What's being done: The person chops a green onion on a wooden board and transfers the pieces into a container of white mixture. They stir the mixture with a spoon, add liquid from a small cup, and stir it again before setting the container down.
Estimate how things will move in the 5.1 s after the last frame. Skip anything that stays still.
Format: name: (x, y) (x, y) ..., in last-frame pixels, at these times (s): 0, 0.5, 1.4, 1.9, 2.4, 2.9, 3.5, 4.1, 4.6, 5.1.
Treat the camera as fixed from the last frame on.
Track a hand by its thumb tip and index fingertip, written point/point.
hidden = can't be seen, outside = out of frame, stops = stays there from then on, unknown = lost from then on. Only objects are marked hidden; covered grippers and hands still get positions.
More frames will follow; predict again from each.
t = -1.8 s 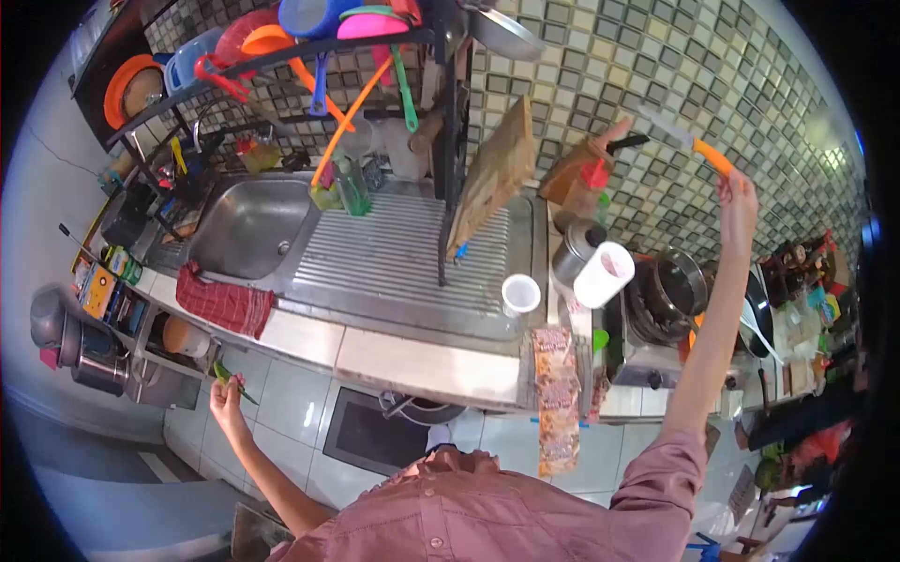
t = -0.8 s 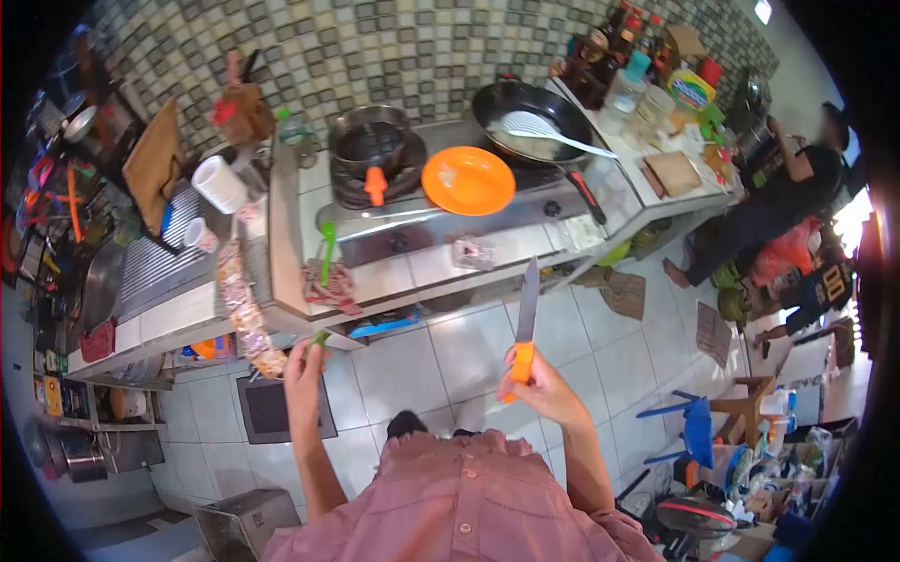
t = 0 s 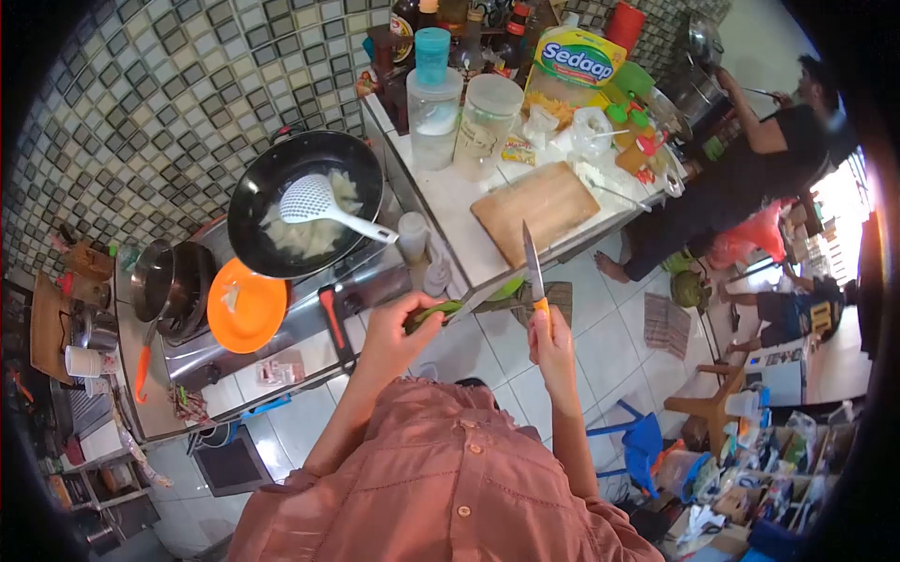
orange-handled knife: (536, 278) (548, 187) (551, 205) (541, 212) (557, 218) (556, 218) (556, 213) (548, 213) (562, 220) (554, 206)
green onion: (433, 312) (517, 197) (525, 201) (523, 203) (526, 203) stops
left hand: (439, 318)/(439, 308) (517, 210)/(513, 201) (533, 209)/(530, 206) (531, 210)/(527, 206) (531, 212)/(528, 208) (532, 211)/(529, 209) stops
right hand: (540, 310)/(534, 331) (573, 202)/(564, 190) (573, 214)/(573, 212) (564, 225)/(571, 222) (578, 229)/(585, 227) (580, 231)/(586, 227) (579, 224)/(582, 223) (567, 226)/(576, 223) (585, 233)/(590, 228) (574, 216)/(577, 219)

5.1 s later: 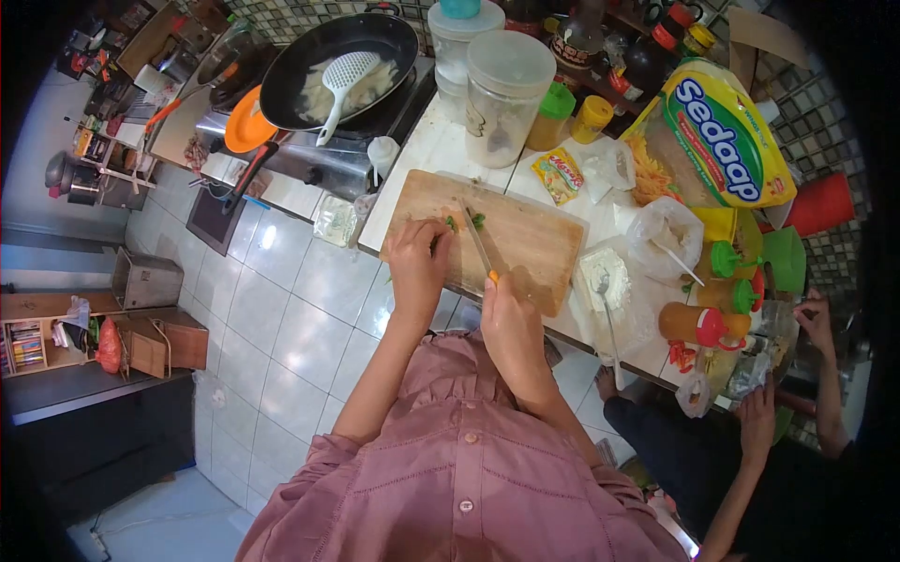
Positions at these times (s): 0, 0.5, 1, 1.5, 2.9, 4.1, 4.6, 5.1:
orange-handled knife: (481, 250) (468, 253) (475, 271) (472, 261) (475, 272) (472, 263) (460, 247) (474, 276)
right hand: (489, 283)/(498, 292) (473, 288)/(489, 296) (484, 309)/(500, 313) (478, 294)/(493, 298) (484, 306)/(498, 312) (478, 295)/(493, 300) (465, 282)/(483, 290) (481, 313)/(499, 318)

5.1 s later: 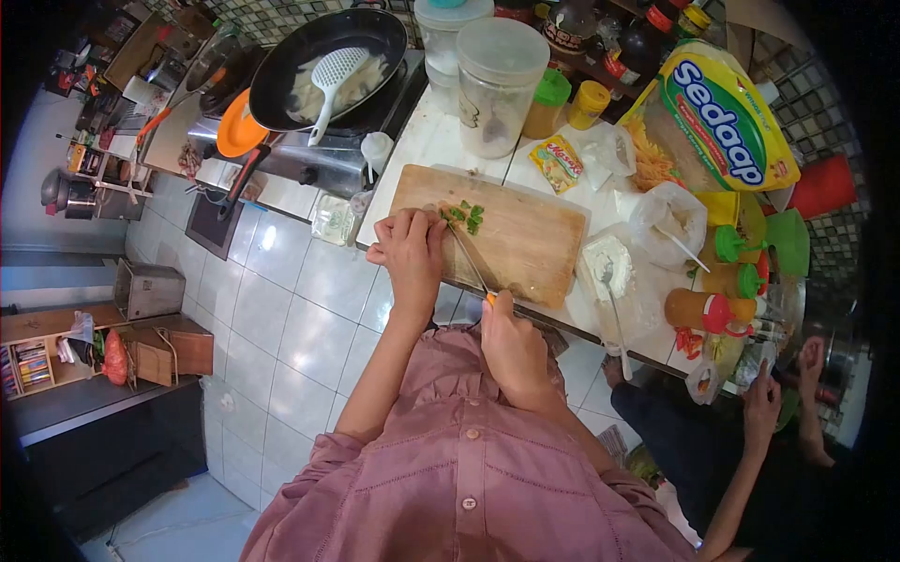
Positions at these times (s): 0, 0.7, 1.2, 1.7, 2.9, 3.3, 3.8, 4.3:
orange-handled knife: (475, 271) (473, 245) (465, 249) (455, 240) (460, 252) (452, 243) (460, 250) (461, 263)
right hand: (484, 308)/(502, 313) (480, 280)/(493, 287) (478, 284)/(490, 289) (465, 275)/(483, 278) (468, 285)/(487, 292) (461, 279)/(481, 281) (468, 284)/(486, 289) (467, 298)/(486, 303)

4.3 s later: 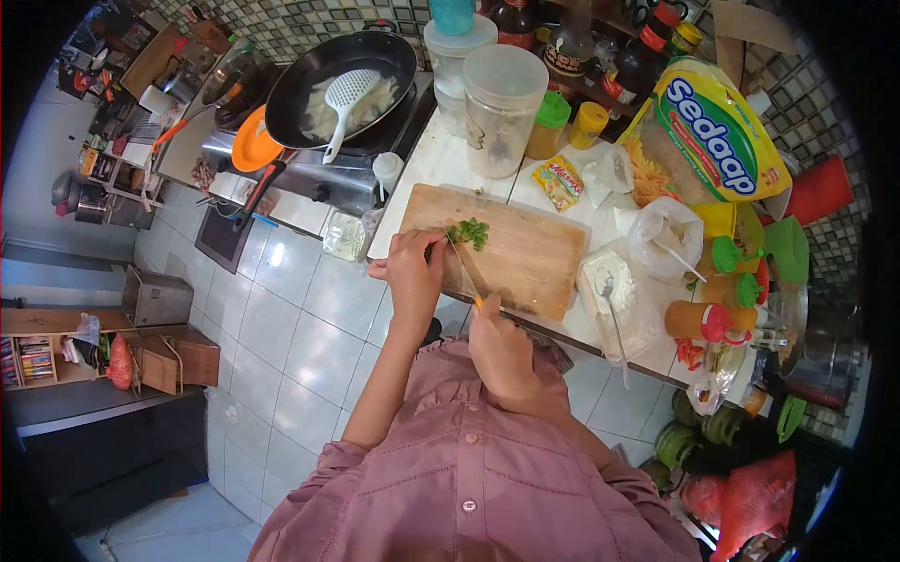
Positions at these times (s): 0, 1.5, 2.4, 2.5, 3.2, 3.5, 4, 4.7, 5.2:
orange-handled knife: (467, 277) (482, 276) (484, 271) (490, 272) (478, 274) (476, 268) (484, 273) (478, 279) (483, 289)
green onion: (450, 235) (467, 240) (468, 244) (467, 247) (466, 249) (466, 246) (469, 243) (465, 249) (465, 250)
left hand: (441, 243)/(438, 241) (461, 254)/(460, 251) stops
right hand: (472, 310)/(491, 315) (485, 308)/(501, 312) (490, 304)/(505, 308) (497, 306)/(510, 311) (484, 307)/(502, 310) (480, 301)/(497, 309) (490, 305)/(506, 309) (483, 311)/(499, 312) (489, 324)/(506, 327)

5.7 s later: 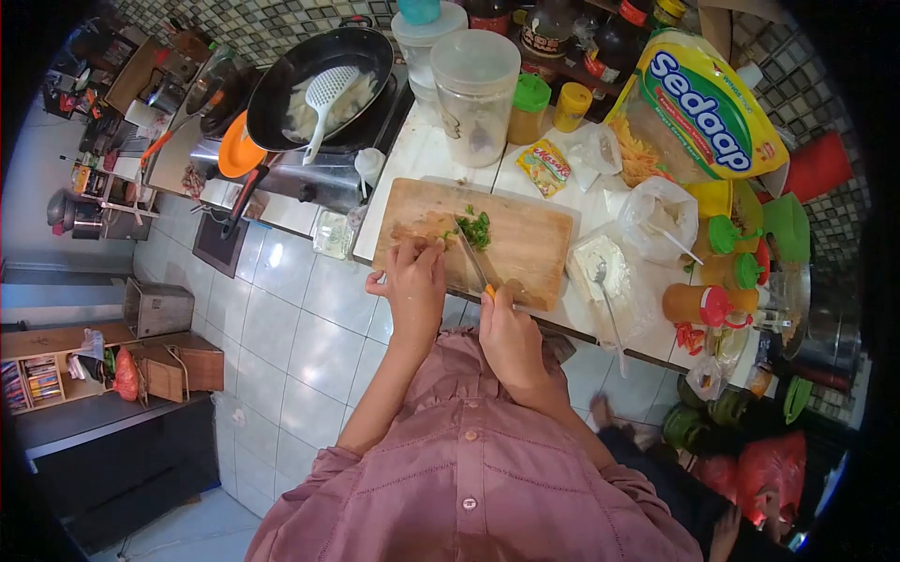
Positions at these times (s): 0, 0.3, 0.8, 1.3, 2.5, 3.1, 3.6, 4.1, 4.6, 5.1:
orange-handled knife: (477, 267) (469, 265) (458, 258) (475, 265) (474, 260) (457, 257) (471, 274) (466, 257) (455, 251) (467, 267)
right hand: (483, 299)/(498, 300) (477, 300)/(492, 303) (464, 290)/(482, 297) (482, 299)/(495, 302) (480, 296)/(497, 298) (466, 289)/(484, 298) (478, 305)/(497, 307) (476, 289)/(492, 295) (465, 282)/(484, 286) (476, 298)/(497, 302)

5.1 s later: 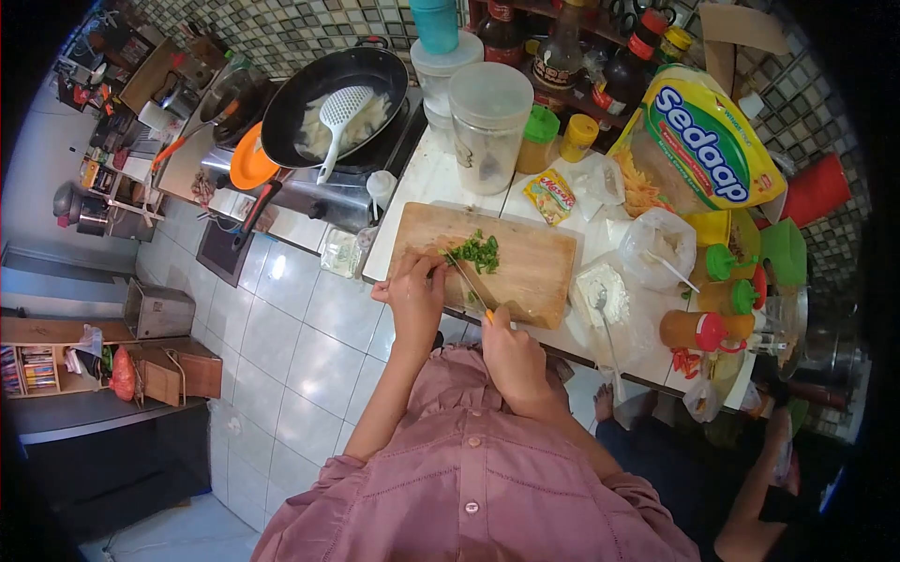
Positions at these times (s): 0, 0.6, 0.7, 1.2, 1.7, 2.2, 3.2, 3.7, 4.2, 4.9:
left hand: (441, 267)/(439, 265) (429, 251)/(433, 244) (431, 249)/(439, 244) (410, 230)/(409, 227) (436, 269)/(428, 262) (441, 274)/(439, 269) stops

